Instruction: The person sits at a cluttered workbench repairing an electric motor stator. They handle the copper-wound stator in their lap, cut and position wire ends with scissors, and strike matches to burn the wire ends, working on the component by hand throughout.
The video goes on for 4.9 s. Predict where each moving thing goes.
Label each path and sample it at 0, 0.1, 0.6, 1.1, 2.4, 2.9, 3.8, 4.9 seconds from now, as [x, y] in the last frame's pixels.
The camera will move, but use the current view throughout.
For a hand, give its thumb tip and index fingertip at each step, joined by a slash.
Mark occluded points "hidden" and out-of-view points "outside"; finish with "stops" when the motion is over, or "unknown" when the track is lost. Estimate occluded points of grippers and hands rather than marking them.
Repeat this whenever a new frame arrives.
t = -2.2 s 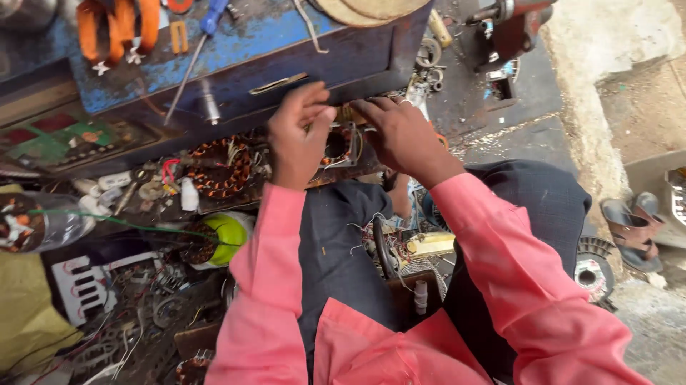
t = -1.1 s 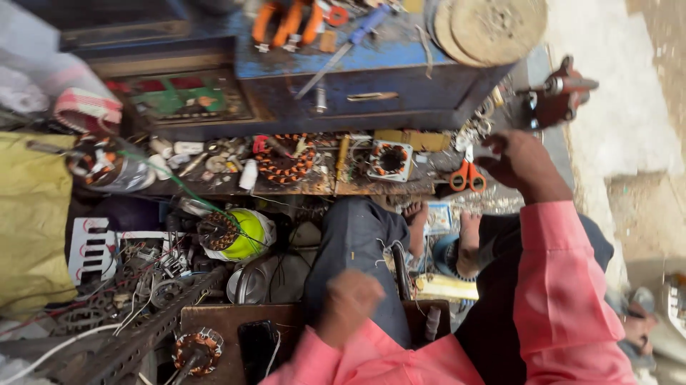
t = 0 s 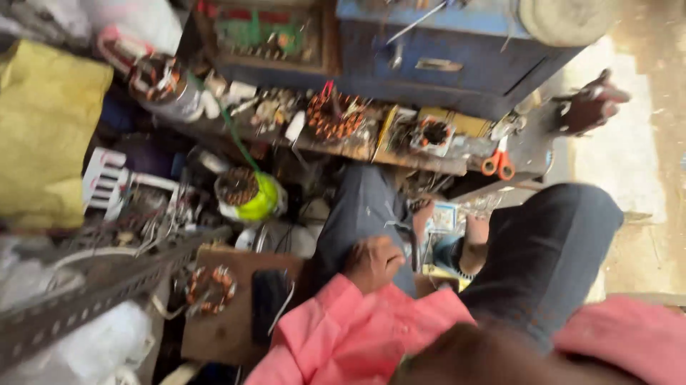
blue metal cabinet door: [442, 63] [442, 63] [442, 63] [442, 63] [442, 63] [442, 63] [450, 42] [542, 125]
left hand: [402, 257]/[396, 260] [404, 256]/[396, 258] [395, 256]/[387, 255] [407, 277]/[403, 263] [362, 242]/[359, 244] [402, 105]/[407, 106] [407, 41]/[411, 24] [444, 106]/[447, 91]
right hand: [596, 368]/[562, 339] [581, 360]/[545, 335] [516, 231]/[514, 221] [481, 242]/[486, 229] [437, 266]/[441, 248] [468, 199]/[467, 183] [485, 179]/[489, 161] [580, 162]/[574, 150]

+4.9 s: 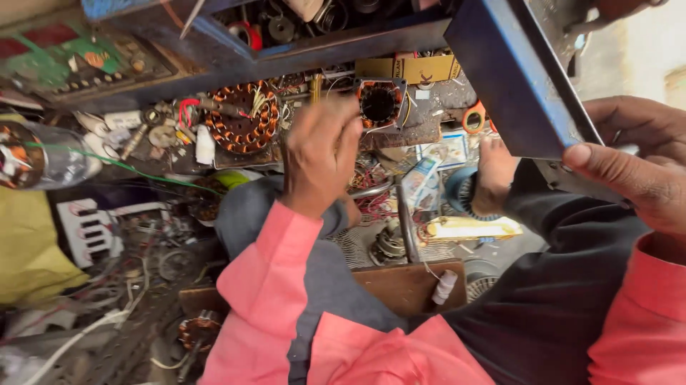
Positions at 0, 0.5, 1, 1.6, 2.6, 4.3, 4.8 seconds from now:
blue metal cabinet door: [514, 86] [527, 89] [524, 88] [531, 96] [345, 52] stops
right hand: [573, 153]/[566, 121] [578, 164]/[562, 126] [571, 139]/[566, 105] [480, 114]/[469, 104] [420, 189]/[413, 183] [447, 202]/[448, 162] [445, 200]/[446, 165]

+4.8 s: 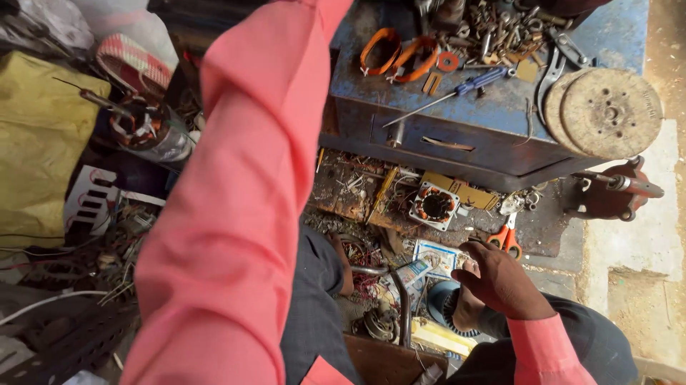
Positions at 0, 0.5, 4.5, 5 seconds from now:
right hand: [454, 275]/[461, 250] [451, 280]/[457, 254] [451, 285]/[449, 268] [445, 282]/[449, 261]

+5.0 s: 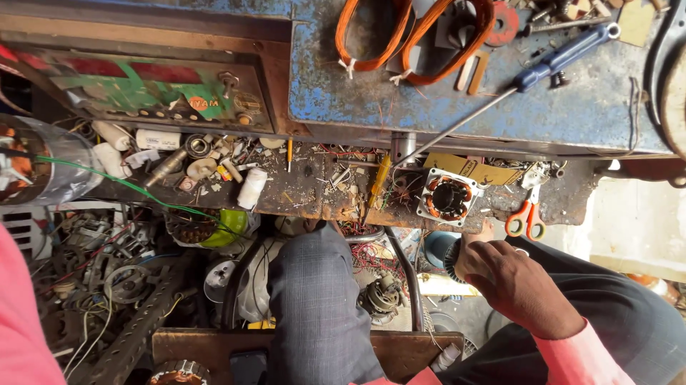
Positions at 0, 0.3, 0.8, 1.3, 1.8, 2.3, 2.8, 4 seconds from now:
blue metal cabinet door: [472, 149] [472, 149] [472, 149] [567, 251] [531, 238] [514, 187] [496, 134] [496, 134]
right hand: [467, 279]/[469, 253] [472, 283]/[472, 252] [476, 284]/[484, 258] [612, 327]/[549, 244] [555, 319]/[522, 270] [452, 142]/[418, 151] [454, 285]/[446, 260] [483, 258]/[495, 232]

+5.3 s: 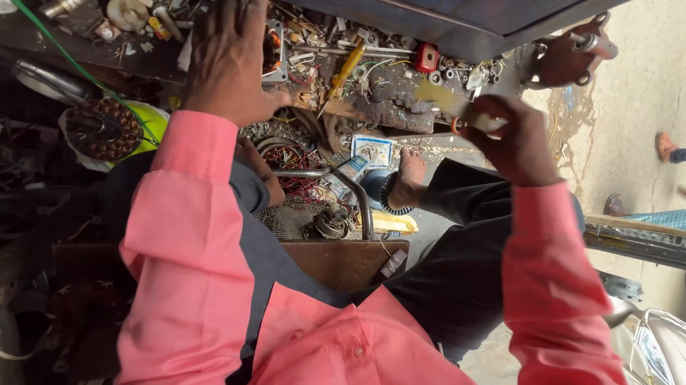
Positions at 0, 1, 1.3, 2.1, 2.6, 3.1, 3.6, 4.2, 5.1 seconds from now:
square metal stator with copper coils: [266, 51] [272, 42] [272, 42] [272, 42] [272, 42] [272, 42] [272, 42] [257, 39] [417, 91]
tan cardboard strip: [448, 101] [557, 86] [545, 83] [530, 58] stops
orange and white matchbox: hidden hidden [430, 50] [417, 63] [398, 76] [411, 74] [410, 140] [492, 114] [521, 120]
small red square plastic piece: [428, 58] [428, 58] [428, 58] [410, 67] [467, 72] [521, 76] stops
left hand: [278, 84]/outside [452, 77]/[434, 31] [429, 70]/[433, 29] [406, 77]/[429, 37] [381, 91]/[397, 56] [401, 89]/[413, 57] [407, 158]/[418, 95] [262, 74]/outside [401, 116]/[450, 43]
right hand: [462, 129]/[472, 103] [551, 122]/[568, 107] [541, 119]/[558, 102] [391, 100]/[417, 56] [515, 69]/[531, 42] [513, 86]/[538, 56] [440, 132]/[414, 121] [521, 101]/[499, 87] [522, 133]/[527, 102]

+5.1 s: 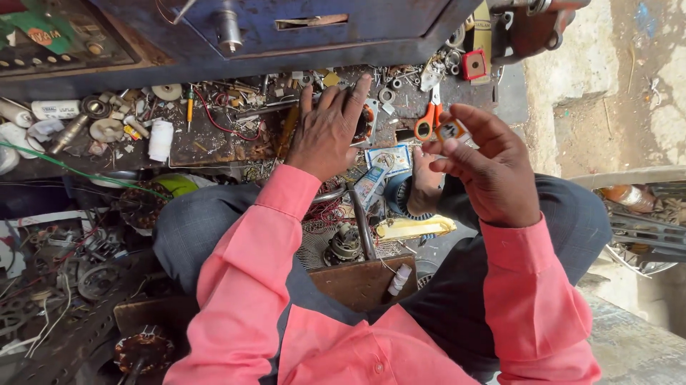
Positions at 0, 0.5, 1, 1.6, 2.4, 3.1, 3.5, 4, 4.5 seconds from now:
orange and white matchbox: [450, 130] [388, 192] [362, 197] [380, 213] [368, 218] [372, 194] [363, 196] [377, 178] [380, 179]
matchstick: hidden hidden hidden hidden hidden [331, 186] [348, 192] [327, 154] [331, 156]
left hand: [352, 146]/[362, 73] [360, 183]/[314, 93] [355, 212]/[349, 195] [360, 236]/[369, 228] [362, 240]/[357, 231] [315, 188]/[311, 176] [338, 198]/[338, 192] [318, 155]/[320, 146] [316, 153]/[302, 130]
right hand: [452, 145]/[454, 108] [398, 194]/[389, 177] [378, 210]/[375, 190] [395, 199]/[381, 197] [374, 198]/[357, 198] [383, 202]/[375, 178] [375, 202]/[368, 182] [391, 186]/[386, 175] [393, 184]/[389, 175]

